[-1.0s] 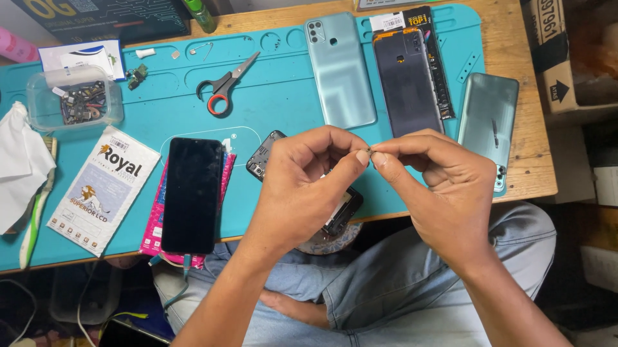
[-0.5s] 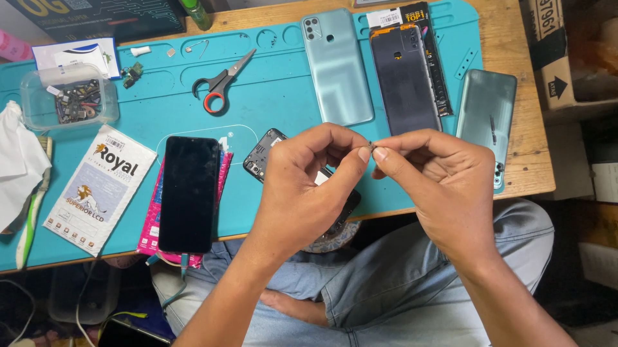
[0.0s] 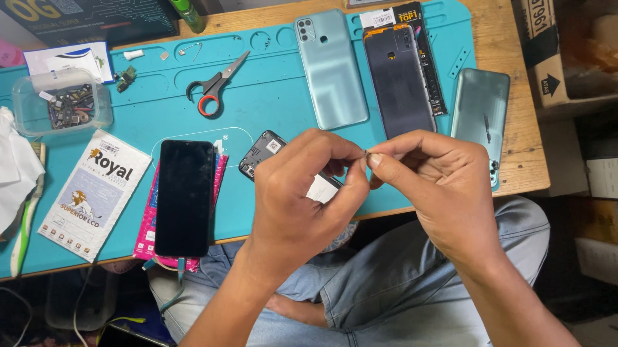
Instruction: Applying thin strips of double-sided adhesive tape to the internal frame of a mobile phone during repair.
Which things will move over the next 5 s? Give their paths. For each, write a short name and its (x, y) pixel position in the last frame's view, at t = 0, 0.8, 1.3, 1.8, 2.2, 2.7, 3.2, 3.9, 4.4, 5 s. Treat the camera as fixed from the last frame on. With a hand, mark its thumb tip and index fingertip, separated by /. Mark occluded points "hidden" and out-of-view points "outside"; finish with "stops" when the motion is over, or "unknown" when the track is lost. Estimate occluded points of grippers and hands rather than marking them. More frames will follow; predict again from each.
small black flex cable: (368, 155) (362, 151) (365, 148) (360, 154) (359, 162) (367, 150) (403, 122) (394, 128) (394, 130) (393, 146)
left hand: (355, 159)/(355, 169) (357, 149)/(358, 159) (358, 149)/(363, 156) (353, 160)/(348, 167) (350, 167)/(349, 174) (362, 153)/(362, 161) (333, 157)/(336, 162) (337, 159)/(338, 163) (331, 158)/(335, 159) (299, 146)/(314, 148)
right hand: (370, 158)/(370, 158) (368, 154)/(365, 151) (369, 154)/(365, 144) (363, 159)/(364, 151) (365, 161)/(366, 158) (372, 156)/(372, 147) (410, 126)/(409, 123) (399, 131)/(397, 128) (398, 132)/(398, 128) (409, 134)/(414, 135)

